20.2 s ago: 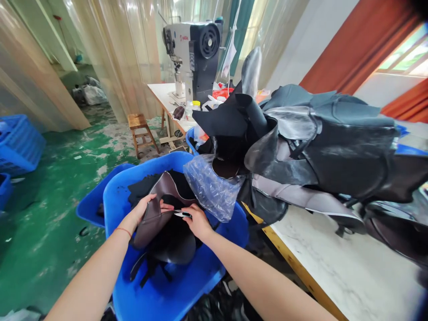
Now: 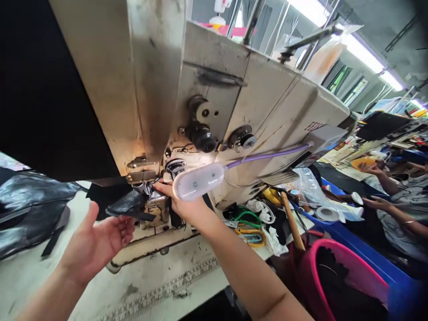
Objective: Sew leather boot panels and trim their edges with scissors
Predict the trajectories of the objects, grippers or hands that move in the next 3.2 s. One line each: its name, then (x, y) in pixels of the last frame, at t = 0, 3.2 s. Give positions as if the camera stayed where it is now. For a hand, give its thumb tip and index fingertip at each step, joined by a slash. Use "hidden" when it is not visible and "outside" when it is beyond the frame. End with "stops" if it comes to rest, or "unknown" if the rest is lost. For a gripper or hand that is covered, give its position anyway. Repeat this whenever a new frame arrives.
black leather boot panel: (132, 202) (121, 229)
left hand: (101, 199)/(126, 213) (140, 183)/(146, 189)
right hand: (168, 189)/(156, 185) (145, 222)/(149, 237)

